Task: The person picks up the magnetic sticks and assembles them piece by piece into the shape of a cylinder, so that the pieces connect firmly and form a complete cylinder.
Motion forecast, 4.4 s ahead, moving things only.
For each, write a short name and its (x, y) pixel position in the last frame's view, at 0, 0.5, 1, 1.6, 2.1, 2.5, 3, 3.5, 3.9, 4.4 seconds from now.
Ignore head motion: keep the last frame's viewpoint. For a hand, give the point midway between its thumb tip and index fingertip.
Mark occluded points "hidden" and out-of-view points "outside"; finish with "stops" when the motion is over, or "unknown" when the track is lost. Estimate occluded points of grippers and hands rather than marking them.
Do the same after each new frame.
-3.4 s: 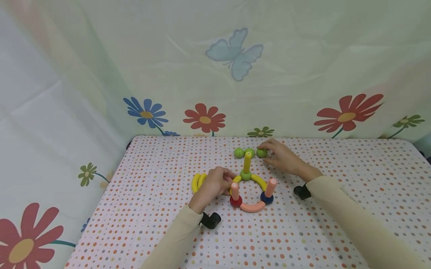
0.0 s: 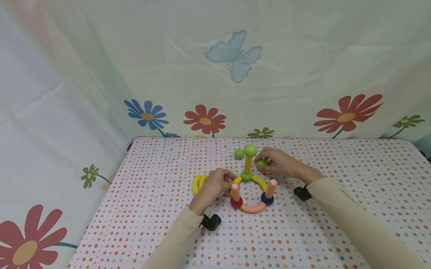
green magnetic ball: (261, 164) (261, 166) (274, 160) (276, 177) stops
green magnetic ball: (239, 154) (239, 154) (239, 154) (239, 154) (239, 154) (239, 154) (239, 154) (239, 157) (230, 167) (220, 172)
left hand: (245, 184) (246, 184) (246, 184) (245, 183) (246, 183) (246, 183) (246, 168) (250, 160) (242, 171) (233, 175)
right hand: (266, 166) (267, 168) (279, 163) (282, 186) (281, 183) (282, 195) (272, 201) stops

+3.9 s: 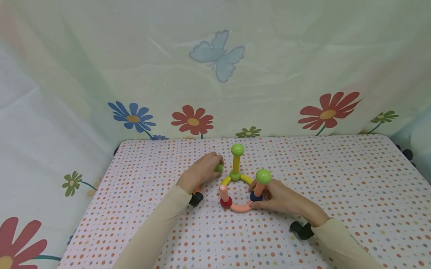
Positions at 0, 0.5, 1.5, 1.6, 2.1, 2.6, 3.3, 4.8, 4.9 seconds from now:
green magnetic ball: (219, 167) (210, 172) (223, 184) stops
pink curved magnetic stick: (198, 189) (198, 189) hidden hidden hidden hidden (206, 185) (222, 161) (222, 161)
left hand: (231, 171) (222, 175) (241, 192) (241, 193) (242, 192) (227, 181) (216, 184) (234, 158) (234, 157)
right hand: (258, 198) (259, 198) (260, 198) (259, 198) (259, 198) (259, 198) (267, 194) (245, 151) (245, 148)

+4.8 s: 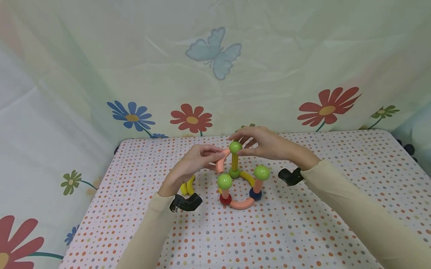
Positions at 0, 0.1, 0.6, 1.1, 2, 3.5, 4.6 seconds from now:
green magnetic ball: (235, 147) (235, 147) (235, 147) (235, 147) (235, 147) (263, 182) (254, 185)
green magnetic ball: (261, 173) (261, 173) (261, 173) (261, 173) (261, 173) (223, 185) (217, 182)
green magnetic ball: (225, 182) (225, 182) (225, 183) (222, 176) (224, 175) (238, 155) (238, 157)
pink curved magnetic stick: (221, 158) (220, 158) (220, 158) (218, 160) (221, 157) (257, 162) (250, 163)
magnetic ring frame with three upright sticks: (239, 187) (239, 187) (239, 187) (239, 187) (236, 186) (237, 190) (232, 192)
left hand: (233, 155) (233, 154) (232, 153) (231, 153) (234, 191) (243, 174) (205, 176)
right hand: (243, 148) (243, 145) (232, 190) (228, 180) (260, 163) (261, 197) (247, 160)

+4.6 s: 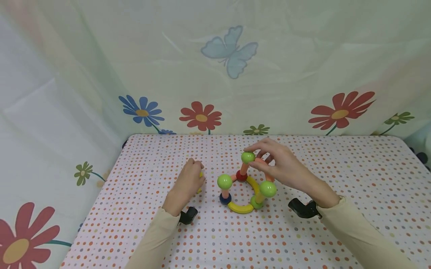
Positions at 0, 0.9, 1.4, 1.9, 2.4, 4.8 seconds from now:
green magnetic ball: (268, 189) (268, 189) (268, 189) (268, 189) hidden (244, 192)
green magnetic ball: (225, 182) (225, 182) (225, 182) (225, 182) (223, 181) (228, 159)
green magnetic ball: (248, 157) (246, 155) (245, 154) (244, 154) hidden (264, 164)
pink curved magnetic stick: (263, 165) (263, 165) (263, 165) (263, 165) hidden (263, 185)
yellow curved magnetic stick: (201, 178) (207, 177) (221, 162) (226, 162) (222, 165) (246, 154)
left hand: (213, 174) (219, 174) (237, 158) (243, 157) (239, 155) (240, 179)
right hand: (257, 160) (255, 158) (254, 157) (253, 156) (234, 179) unknown

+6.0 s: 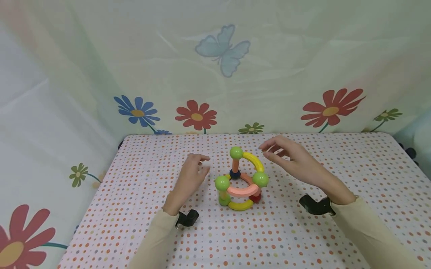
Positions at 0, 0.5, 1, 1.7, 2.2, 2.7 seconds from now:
yellow curved magnetic stick: hidden (189, 179) (200, 172) (220, 159) stops
left hand: (219, 165) (199, 175) (214, 168) (237, 156) (232, 155) (232, 156)
right hand: (270, 155) (244, 155) (244, 156) (244, 156) (231, 176) (228, 186)

